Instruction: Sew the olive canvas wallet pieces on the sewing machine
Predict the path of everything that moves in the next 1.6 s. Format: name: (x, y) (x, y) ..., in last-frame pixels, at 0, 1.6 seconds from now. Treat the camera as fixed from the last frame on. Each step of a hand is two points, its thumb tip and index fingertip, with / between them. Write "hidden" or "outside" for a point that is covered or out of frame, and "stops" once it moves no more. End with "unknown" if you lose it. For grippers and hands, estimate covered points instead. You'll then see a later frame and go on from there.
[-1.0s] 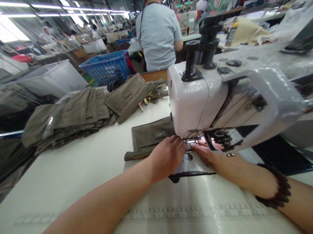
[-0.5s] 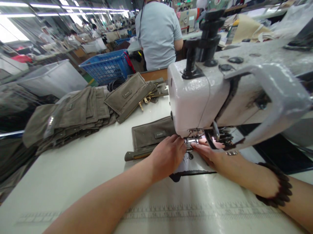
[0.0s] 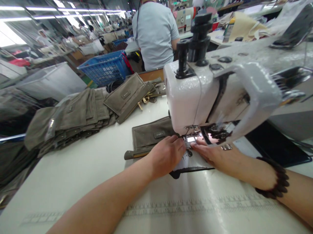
olive canvas wallet piece: (153, 138) (151, 184)
left hand: (185, 150)/(184, 149) outside/(183, 220)
right hand: (199, 147)/(191, 148) (199, 203)/(204, 199)

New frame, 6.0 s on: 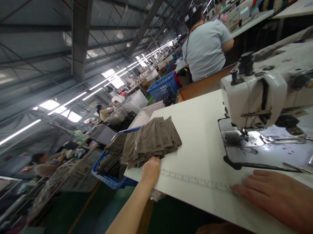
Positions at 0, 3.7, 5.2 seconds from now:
left hand: (155, 162)/(158, 160) outside (231, 175)/(224, 181)
right hand: (263, 192)/(237, 192) (271, 210)/(247, 184) (252, 204)/outside

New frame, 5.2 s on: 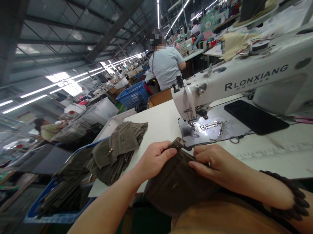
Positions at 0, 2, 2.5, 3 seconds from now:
olive canvas wallet piece: (179, 182) (176, 155) stops
left hand: (178, 149)/(176, 157) (185, 134)/(184, 137) (185, 135)/(186, 135) (185, 133)/(184, 137)

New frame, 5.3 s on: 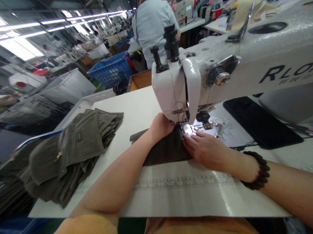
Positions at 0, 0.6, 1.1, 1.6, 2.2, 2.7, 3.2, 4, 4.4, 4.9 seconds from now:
olive canvas wallet piece: (165, 147) (167, 149) (164, 149) (164, 146) (164, 148) (164, 146) (165, 143) (157, 138) (157, 138) (156, 136)
right hand: (190, 146)/(185, 143) (190, 150)/(186, 147) (190, 152)/(182, 147) (189, 149)/(182, 145) (188, 151)/(181, 146) (188, 148)/(182, 144) (188, 144)/(182, 142) (191, 148)/(186, 146) (190, 148)/(184, 145) (190, 157)/(190, 152)

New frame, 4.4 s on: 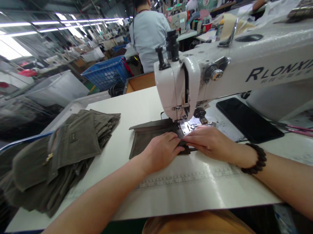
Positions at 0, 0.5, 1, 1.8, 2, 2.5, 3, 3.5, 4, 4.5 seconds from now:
olive canvas wallet piece: (156, 136) (154, 134) (157, 137) (155, 137) (155, 137) (155, 136) (154, 127) stops
metal swing-away seam guide: (210, 128) (210, 128) (209, 138) (196, 126) stops
left hand: (183, 147)/(181, 143) (179, 145)/(183, 145) (180, 151)/(181, 149) (181, 150)/(183, 148) (181, 150)/(183, 149) (181, 151)/(183, 148) (178, 140)/(181, 139) stops
right hand: (188, 144)/(182, 143) (188, 154)/(187, 149) (210, 141)/(212, 142) (191, 150)/(193, 150) (190, 151)/(189, 151) (191, 153)/(189, 154) (187, 142)/(188, 143) (189, 146)/(190, 146) (188, 140)/(187, 139) (186, 139)/(187, 142)

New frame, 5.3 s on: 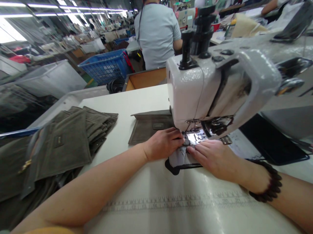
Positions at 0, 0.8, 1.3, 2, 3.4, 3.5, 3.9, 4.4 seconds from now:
olive canvas wallet piece: (156, 127) (155, 124) (154, 125) (183, 193) (183, 196) (183, 194) (178, 176) (178, 184)
left hand: (183, 145)/(184, 145) (183, 138)/(181, 141) (183, 137)/(181, 140) (182, 153)/(183, 152) (191, 155)/(192, 151) (189, 153)/(191, 149) outside/(204, 199) outside
right hand: (195, 155)/(189, 150) (195, 153)/(190, 150) (194, 153)/(190, 151) (199, 157)/(193, 154) (202, 166)/(204, 170) (202, 164)/(203, 168) (217, 198)/(213, 203) outside

